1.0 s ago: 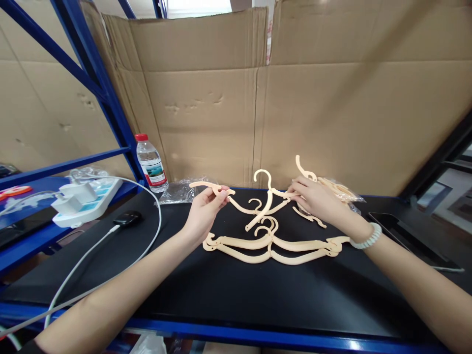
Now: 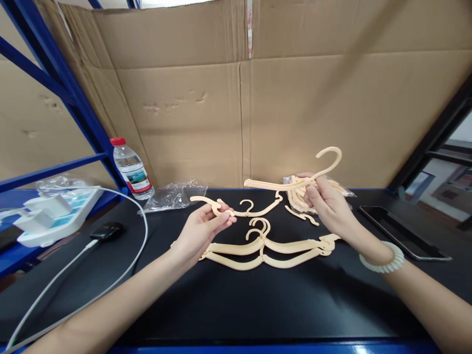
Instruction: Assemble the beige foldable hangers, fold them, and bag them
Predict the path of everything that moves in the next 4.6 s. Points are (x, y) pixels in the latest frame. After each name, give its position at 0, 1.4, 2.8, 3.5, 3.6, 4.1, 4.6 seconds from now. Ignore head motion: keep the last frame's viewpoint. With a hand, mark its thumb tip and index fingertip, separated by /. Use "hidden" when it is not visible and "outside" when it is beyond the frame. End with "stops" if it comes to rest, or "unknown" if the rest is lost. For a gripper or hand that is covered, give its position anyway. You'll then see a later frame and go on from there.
beige foldable hanger: (310, 182) (300, 204) (292, 208) (271, 193) (265, 193) (274, 200) (263, 238)
beige hanger end piece: (212, 205) (218, 211) (203, 209) (189, 198) (191, 198) (205, 196) (199, 234)
left hand: (233, 213)/(228, 210) (232, 221)/(231, 223) (232, 220)/(219, 221) (221, 205)/(209, 199) (218, 202)/(207, 199) (200, 194)/(197, 193) (189, 233)/(191, 233)
right hand: (307, 186)/(297, 180) (298, 209)/(288, 208) (292, 215)/(302, 228) (292, 214)/(288, 209) (297, 210)/(290, 208) (304, 212)/(305, 217) (305, 237)/(308, 242)

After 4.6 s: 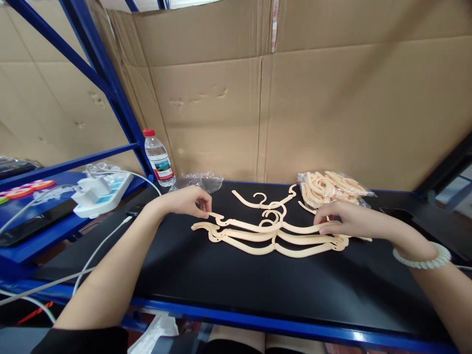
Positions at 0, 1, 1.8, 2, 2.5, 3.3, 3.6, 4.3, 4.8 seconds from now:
beige foldable hanger: (263, 206) (263, 206) (263, 206) (263, 206) (263, 206) (263, 206) (263, 206) (262, 198) (282, 192)
beige hanger end piece: (217, 217) (225, 211) stops
beige hanger end piece: (307, 207) (307, 207) (307, 207) (307, 207) (314, 209) (264, 187) (243, 191) (221, 181) (217, 180)
left hand: (208, 216)/(209, 216) (221, 194)/(213, 198) (214, 195)/(202, 196) (215, 194)/(204, 196) (217, 192)/(205, 197) (263, 216)/(264, 203) (256, 204)/(254, 204) (239, 191)/(235, 189) (236, 188)/(232, 190)
right hand: (317, 229)/(321, 234) (337, 178)/(335, 184) (324, 206)/(334, 216) (324, 210)/(331, 217) (325, 214)/(328, 219) (273, 204)/(276, 207) (260, 200)/(263, 202) (278, 197)/(277, 203) (313, 192)/(297, 193)

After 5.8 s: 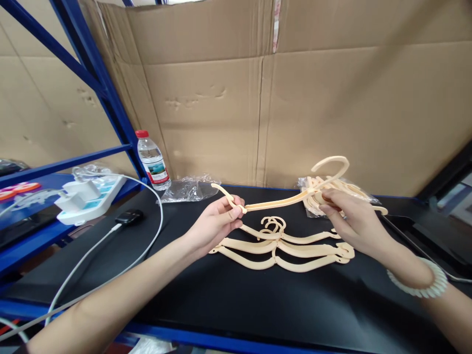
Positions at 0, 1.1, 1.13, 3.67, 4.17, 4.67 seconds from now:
beige foldable hanger: (313, 192) (305, 200) (305, 200) (277, 233) stops
beige hanger end piece: (229, 198) (225, 198) (225, 198) (229, 211) stops
left hand: (246, 208)/(238, 206) (241, 209)/(233, 210) (241, 209)/(233, 210) (217, 203)/(213, 197) (221, 206)/(216, 199) (223, 207)/(217, 200)
right hand: (323, 204)/(315, 201) (316, 213)/(309, 210) (316, 213)/(309, 210) (459, 247)/(454, 229) unknown

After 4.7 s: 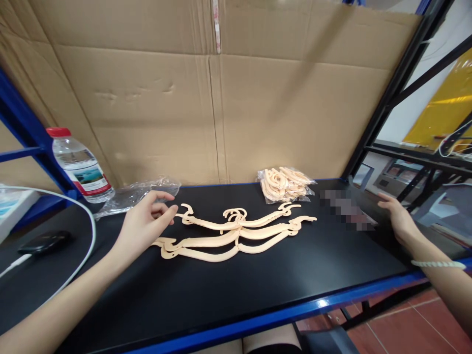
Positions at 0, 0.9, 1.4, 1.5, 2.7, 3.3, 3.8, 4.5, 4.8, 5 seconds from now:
beige foldable hanger: (238, 223) (239, 223) (239, 224) (240, 224) (239, 216) (236, 214) (235, 208) (232, 209) (232, 208) (234, 204)
beige hanger end piece: (187, 211) (189, 210) (189, 208) (189, 207) hidden (150, 196) (149, 209) (152, 191) (202, 206) (212, 211)
left hand: (179, 208)/(173, 202) (199, 222)/(197, 217) (206, 229)/(209, 223) (207, 230)/(209, 223) (202, 220)/(211, 220) (195, 218)/(207, 217) (199, 219)/(208, 216) (204, 220)/(201, 209) (207, 225)/(198, 224) (208, 230)/(204, 221)
right hand: (381, 201)/(371, 194) (277, 204)/(270, 205) (271, 214)/(264, 212) (270, 215)/(263, 213) (270, 211)/(270, 213) (271, 208)/(270, 201) (275, 199)/(274, 190) (269, 209)/(267, 197) (271, 208)/(269, 196) (274, 205)/(274, 192)

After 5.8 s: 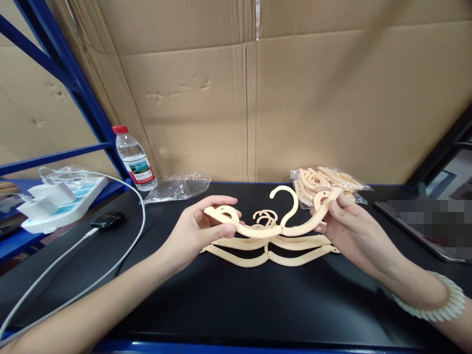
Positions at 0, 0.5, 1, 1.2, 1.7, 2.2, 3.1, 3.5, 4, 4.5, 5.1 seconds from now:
beige foldable hanger: (270, 223) (270, 223) (270, 223) (270, 223) (270, 223) (270, 223) (270, 223) (270, 223) (274, 231) (268, 196) (272, 203)
beige foldable hanger: (280, 228) (274, 239) (269, 236) (268, 235) (272, 235) (263, 246) (269, 204) (257, 192) (257, 197) stops
beige hanger end piece: hidden (210, 212) (210, 212) (210, 212) (210, 212) (210, 212) (210, 212) hidden hidden hidden (216, 181)
beige hanger end piece: (229, 214) (252, 222) (260, 218) (260, 217) (265, 220) hidden hidden hidden hidden hidden hidden
left hand: (238, 229)/(236, 203) (263, 234)/(259, 220) (261, 228)/(264, 209) (258, 225)/(262, 204) (260, 229)/(271, 220) (267, 232)/(269, 217) (274, 187)/(276, 190) (267, 178)/(263, 176) (232, 219)/(239, 214) (217, 201)/(222, 195) (226, 200)/(222, 197)
right hand: (327, 199)/(322, 201) (291, 223)/(281, 213) (276, 234)/(281, 237) (275, 232)/(280, 237) (275, 237)/(281, 238) (268, 249)/(263, 247) (291, 213)/(290, 210) (341, 180)/(335, 190) (325, 227)/(315, 224) (333, 201)/(324, 197) (330, 197)/(341, 178)

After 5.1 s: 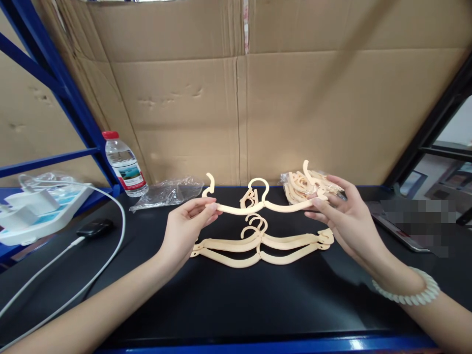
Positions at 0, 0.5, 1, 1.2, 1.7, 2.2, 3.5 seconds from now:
beige foldable hanger: (262, 205) (258, 207) (261, 200) (261, 205) (273, 240) (264, 238) (253, 188)
beige hanger end piece: (209, 186) (187, 190) (217, 182) (221, 204) (235, 218) (253, 223) hidden
left hand: (219, 203)/(216, 201) (215, 203)/(192, 182) (217, 204)/(216, 186) (219, 204)/(223, 197) (234, 214)/(233, 206) (250, 231)/(244, 219) (257, 180)/(259, 183)
right hand: (314, 198)/(324, 180) (309, 201)/(307, 196) (312, 199)/(313, 194) (314, 198)/(317, 192) (292, 210)/(281, 213) (267, 233)/(264, 246) (256, 192)/(255, 202)

